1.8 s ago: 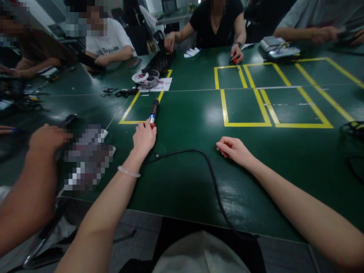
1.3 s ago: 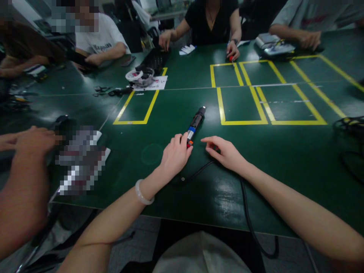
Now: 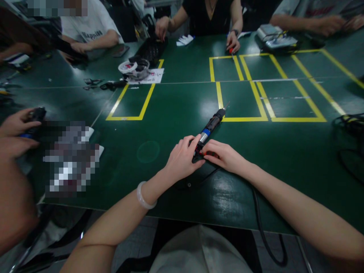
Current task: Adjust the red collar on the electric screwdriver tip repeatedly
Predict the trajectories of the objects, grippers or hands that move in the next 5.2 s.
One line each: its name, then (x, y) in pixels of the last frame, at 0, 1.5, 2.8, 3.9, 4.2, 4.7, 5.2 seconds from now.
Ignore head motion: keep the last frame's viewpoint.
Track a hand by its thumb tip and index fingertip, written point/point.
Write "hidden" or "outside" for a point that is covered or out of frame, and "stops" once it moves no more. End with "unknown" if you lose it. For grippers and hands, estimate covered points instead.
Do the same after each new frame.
black and blue corded electric screwdriver: (206, 133) (162, 116) (130, 105) (188, 125) (207, 129) stops
left hand: (203, 161)/(201, 136) (163, 132)/(156, 119) (141, 121)/(125, 109) (189, 143)/(183, 129) (204, 149)/(201, 132) (202, 153)/(201, 132) (207, 155)/(201, 133)
right hand: (205, 157)/(204, 158) (213, 140)/(211, 140) (211, 143)/(209, 143) (211, 143)/(207, 142) (206, 149)/(206, 147) (205, 150)/(208, 148) (209, 152)/(204, 152)

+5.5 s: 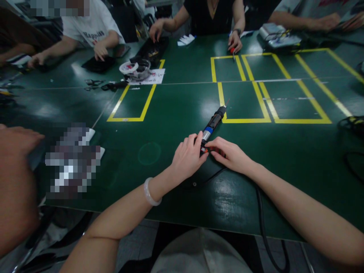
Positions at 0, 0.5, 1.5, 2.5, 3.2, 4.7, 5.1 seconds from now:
black and blue corded electric screwdriver: (208, 130) (184, 122) (132, 107) (181, 126) (210, 135) stops
left hand: (206, 153)/(203, 133) (182, 142)/(176, 124) (138, 122)/(126, 113) (180, 143)/(176, 132) (203, 160)/(203, 139) (204, 162)/(204, 139) (206, 159)/(204, 138)
right hand: (214, 152)/(205, 148) (216, 142)/(214, 137) (213, 145)/(211, 139) (213, 144)/(210, 143) (206, 152)/(212, 154) (207, 163)/(207, 162) (209, 162)/(205, 162)

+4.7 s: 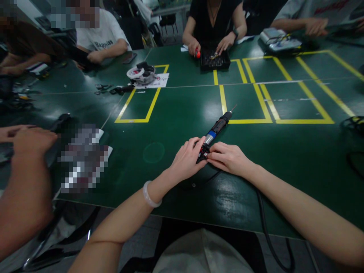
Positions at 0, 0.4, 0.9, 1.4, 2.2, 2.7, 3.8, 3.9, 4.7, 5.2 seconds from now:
black and blue corded electric screwdriver: (212, 134) (212, 135) (194, 128) (148, 113) (134, 110) (134, 110) (206, 131) stops
left hand: (206, 160)/(206, 139) (208, 158)/(206, 138) (190, 149)/(187, 131) (151, 127)/(143, 116) (140, 123)/(129, 114) (137, 119)/(131, 117) (202, 150)/(199, 137) (204, 152)/(201, 137) (205, 156)/(200, 136) (205, 157)/(201, 136)
right hand: (209, 161)/(209, 161) (210, 160)/(207, 160) (219, 139)/(216, 146) (218, 139)/(215, 146) (217, 141)/(215, 147) (216, 142)/(214, 148) (206, 151)/(200, 148) (206, 151)/(204, 150) (206, 153)/(206, 150) (207, 156)/(203, 157)

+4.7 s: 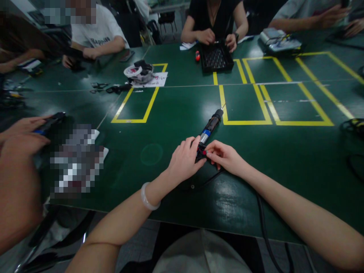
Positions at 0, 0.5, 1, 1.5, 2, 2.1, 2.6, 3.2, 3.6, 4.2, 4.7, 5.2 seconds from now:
black and blue corded electric screwdriver: (207, 133) (206, 134) (206, 134) (205, 133) (174, 124) (165, 121) (133, 111) (132, 111) (130, 110) (144, 115) (189, 131) (208, 136)
left hand: (204, 158)/(200, 138) (204, 160)/(201, 138) (205, 160)/(201, 138) (202, 155)/(199, 136) (172, 142)/(167, 126) (164, 138)/(158, 123) (137, 123)/(128, 116) (136, 124)/(124, 113) (135, 125)/(123, 113) (146, 130)/(139, 123) (187, 149)/(183, 136) (205, 161)/(203, 141)
right hand: (205, 155)/(206, 153) (206, 159)/(202, 159) (207, 161)/(203, 160) (212, 149)/(209, 149) (215, 144)/(213, 146) (215, 144)/(213, 147) (213, 146)/(212, 149) (213, 147)/(211, 149) (213, 146)/(211, 150) (212, 146)/(210, 150) (210, 151)/(205, 150) (207, 155)/(208, 155)

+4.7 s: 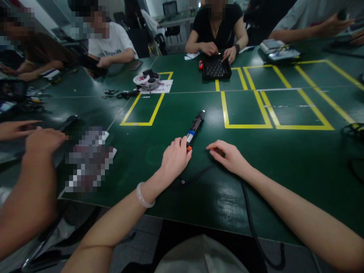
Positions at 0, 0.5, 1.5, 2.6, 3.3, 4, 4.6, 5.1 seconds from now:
black and blue corded electric screwdriver: (192, 133) (209, 138) (209, 138) (181, 128) (141, 114) (139, 113) (152, 120) (193, 132)
left hand: (189, 150)/(186, 138) (207, 162)/(205, 142) (206, 163)/(204, 142) (178, 145)/(175, 130) (144, 126)/(135, 118) (145, 125)/(134, 115) (154, 132)/(147, 125) (192, 150)/(189, 137)
right hand: (211, 152)/(207, 151) (208, 156)/(210, 155) (210, 161)/(208, 162) (216, 149)/(215, 150) (214, 150)/(213, 152) (213, 152)/(212, 154) (212, 150)/(213, 154) (210, 153)/(206, 152)

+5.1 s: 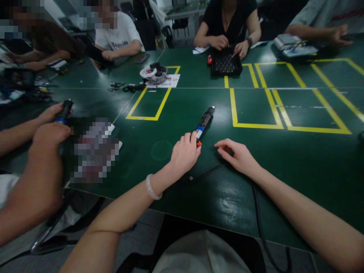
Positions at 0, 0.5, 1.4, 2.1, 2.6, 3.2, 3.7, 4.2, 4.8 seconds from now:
black and blue corded electric screwdriver: (200, 129) (217, 134) (217, 134) (217, 134) (201, 126) (150, 107) (145, 106) (149, 108) (192, 124)
left hand: (199, 147)/(196, 133) (215, 157)/(212, 139) (214, 161)/(211, 137) (215, 158)/(211, 138) (196, 144)/(194, 127) (152, 119)/(144, 111) (149, 118)/(138, 107) (151, 119)/(146, 115) (191, 141)/(187, 130)
right hand: (218, 151)/(214, 149) (215, 151)/(218, 152) (217, 161)/(212, 160) (216, 161)/(211, 158) (228, 142)/(224, 146) (226, 143)/(223, 149) (224, 145)/(222, 149) (223, 145)/(221, 149) (220, 148)/(220, 151)

